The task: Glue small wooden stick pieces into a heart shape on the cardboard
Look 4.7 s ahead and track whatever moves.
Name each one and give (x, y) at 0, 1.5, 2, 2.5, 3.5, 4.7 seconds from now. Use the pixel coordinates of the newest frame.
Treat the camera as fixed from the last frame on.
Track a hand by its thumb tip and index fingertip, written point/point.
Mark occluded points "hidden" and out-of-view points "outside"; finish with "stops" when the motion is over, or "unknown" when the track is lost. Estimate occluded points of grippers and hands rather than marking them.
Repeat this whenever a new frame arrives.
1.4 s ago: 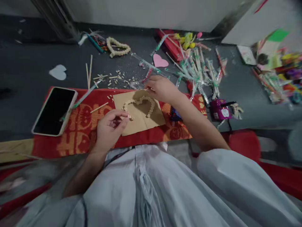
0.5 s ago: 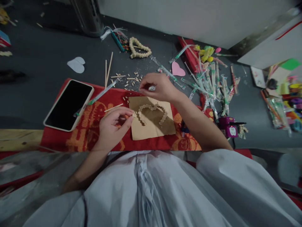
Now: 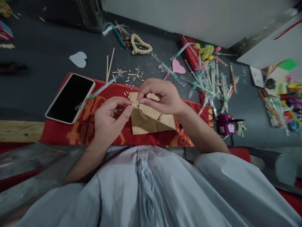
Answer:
small block of glued wooden stick pieces: (134, 105) (131, 111) (133, 112) (133, 113) (134, 118) (135, 116)
tiny cut wooden stick piece: (138, 101) (133, 110) (135, 112) (135, 113) hidden hidden
left hand: (132, 106)/(131, 106) (135, 112)/(126, 113) (136, 112)/(130, 115) (137, 114)/(131, 116) (131, 124)/(134, 116) (140, 115)/(132, 117)
right hand: (139, 102)/(137, 101) (134, 111)/(129, 108) (136, 113)/(131, 110) (136, 115)/(131, 112) (136, 123)/(133, 120) (137, 120)/(133, 114)

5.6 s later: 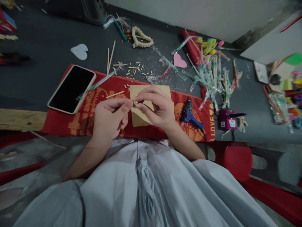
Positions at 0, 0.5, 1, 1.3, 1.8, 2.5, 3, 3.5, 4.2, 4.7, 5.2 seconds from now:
small block of glued wooden stick pieces: (134, 103) (135, 102) (128, 93) (131, 91) (139, 93) (155, 107) (159, 112) (160, 111) (157, 112) (168, 114) (177, 112)
blue hot glue gun: (189, 115) (189, 115) (189, 115) (189, 115) (189, 115) (189, 115) (189, 115) (189, 115) (189, 115) (189, 114) (203, 110)
left hand: (139, 101)/(131, 107) (140, 101)/(131, 104) (131, 93)/(124, 99) (132, 91)/(128, 94) (142, 91)/(137, 95) (159, 109)/(152, 106) (163, 115)/(155, 109) (167, 115)/(156, 109) (160, 113)/(154, 111) (171, 115)/(165, 113) (178, 114)/(174, 112)
right hand: (136, 106)/(131, 100) (137, 107)/(132, 100) (159, 96)/(150, 99) (182, 92)/(179, 92) (187, 83)/(188, 88) (174, 94)/(168, 92) (163, 114)/(157, 112) (165, 112)/(159, 112) (171, 111)/(167, 112) (189, 122)/(192, 112) (203, 117)/(201, 111)

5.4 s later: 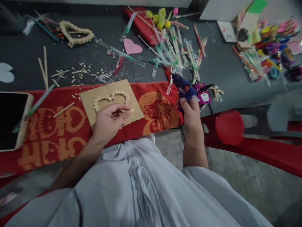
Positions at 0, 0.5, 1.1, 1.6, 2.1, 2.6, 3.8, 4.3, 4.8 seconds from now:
small block of glued wooden stick pieces: (132, 110) (127, 107) (127, 110) (126, 110) (126, 109) (122, 110) (123, 117) stops
blue hot glue gun: (185, 89) (163, 110) (161, 114) (162, 114) (162, 115) (166, 105) (156, 112) stops
tiny cut wooden stick piece: (130, 108) (130, 108) (130, 108) (130, 108) (130, 108) (130, 108) (127, 113) (122, 119) (122, 118)
left hand: (133, 112)/(130, 110) (126, 108)/(125, 107) (126, 111)/(126, 110) (126, 112)/(127, 111) (124, 111)/(125, 110) (121, 111)/(121, 111) (123, 118)/(122, 117) stops
right hand: (180, 97)/(178, 102) (166, 119)/(157, 125) (165, 122)/(158, 130) (165, 123)/(158, 130) (166, 124)/(160, 131) (170, 111)/(170, 100) (127, 115)/(127, 114) (123, 120)/(122, 118) (123, 122)/(122, 119)

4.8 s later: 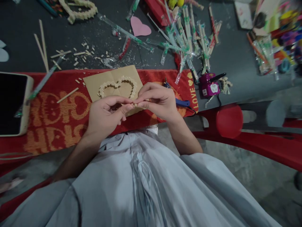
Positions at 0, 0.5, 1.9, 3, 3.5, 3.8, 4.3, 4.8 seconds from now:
small block of glued wooden stick pieces: (134, 104) (133, 105) (131, 102) (128, 99) (126, 103) (129, 105) (131, 105) (102, 106)
left hand: (134, 106)/(132, 104) (133, 107)/(131, 106) (133, 101)/(128, 103) (130, 99)/(125, 99) (125, 102)/(124, 101) (127, 106)/(130, 105) (128, 107)/(131, 105) (100, 109)/(102, 105)
right hand: (136, 107)/(133, 104) (134, 107)/(131, 106) (131, 105)/(129, 101) (137, 97)/(144, 94) (155, 72)/(155, 76) (157, 69)/(155, 72) (153, 80)/(155, 82) (122, 65)/(121, 69)

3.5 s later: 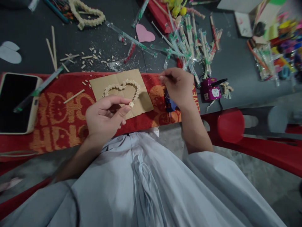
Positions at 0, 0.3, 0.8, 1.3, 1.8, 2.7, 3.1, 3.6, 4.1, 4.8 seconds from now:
small block of glued wooden stick pieces: (131, 105) (135, 107) (136, 107) (108, 107) (77, 109) (74, 97) (77, 103) (83, 107) (75, 107) (82, 107)
tiny cut wooden stick piece: hidden hidden hidden hidden hidden (85, 75) (86, 89) (84, 93) (69, 97) (75, 105)
left hand: (130, 104)/(129, 103) (132, 108)/(135, 107) (132, 108)/(136, 107) (106, 110)/(108, 106) (76, 113)/(74, 108) (75, 97)/(72, 95) (77, 103)/(75, 101) (89, 110)/(76, 102) (77, 108)/(76, 105) (87, 109)/(88, 104)
right hand: (159, 76)/(158, 79) (160, 73)/(158, 76) (157, 83)/(158, 86) (127, 68)/(126, 72) (103, 61)/(103, 66) (76, 81)/(89, 65) (93, 90)/(80, 90) (92, 91)/(76, 94) (80, 100)/(67, 90) (63, 106)/(87, 87)

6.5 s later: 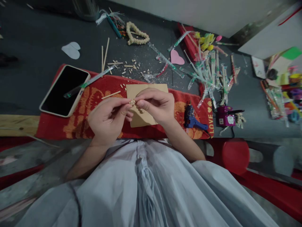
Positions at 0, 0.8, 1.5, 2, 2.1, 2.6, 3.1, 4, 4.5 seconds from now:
small block of glued wooden stick pieces: (133, 103) (134, 105) (134, 108) (134, 111) (134, 111) (137, 108) (146, 104) (173, 119) (176, 120)
blue hot glue gun: (192, 120) (192, 120) (192, 120) (192, 120) (192, 120) (192, 120) (192, 120) (191, 117) (203, 113)
left hand: (132, 106)/(130, 102) (131, 109)/(131, 102) (131, 110)/(134, 104) (133, 113)/(133, 111) (133, 114)/(135, 111) (139, 109)/(135, 108) (152, 104)/(144, 108) (182, 124)/(168, 120) (186, 124)/(170, 121)
right hand: (135, 105)/(131, 103) (135, 106)/(132, 106) (135, 110)/(132, 108) (136, 112)/(132, 112) (135, 112)/(132, 111) (138, 111)/(136, 108) (194, 111)/(192, 106) (194, 124)/(196, 119) (200, 119)/(201, 110)

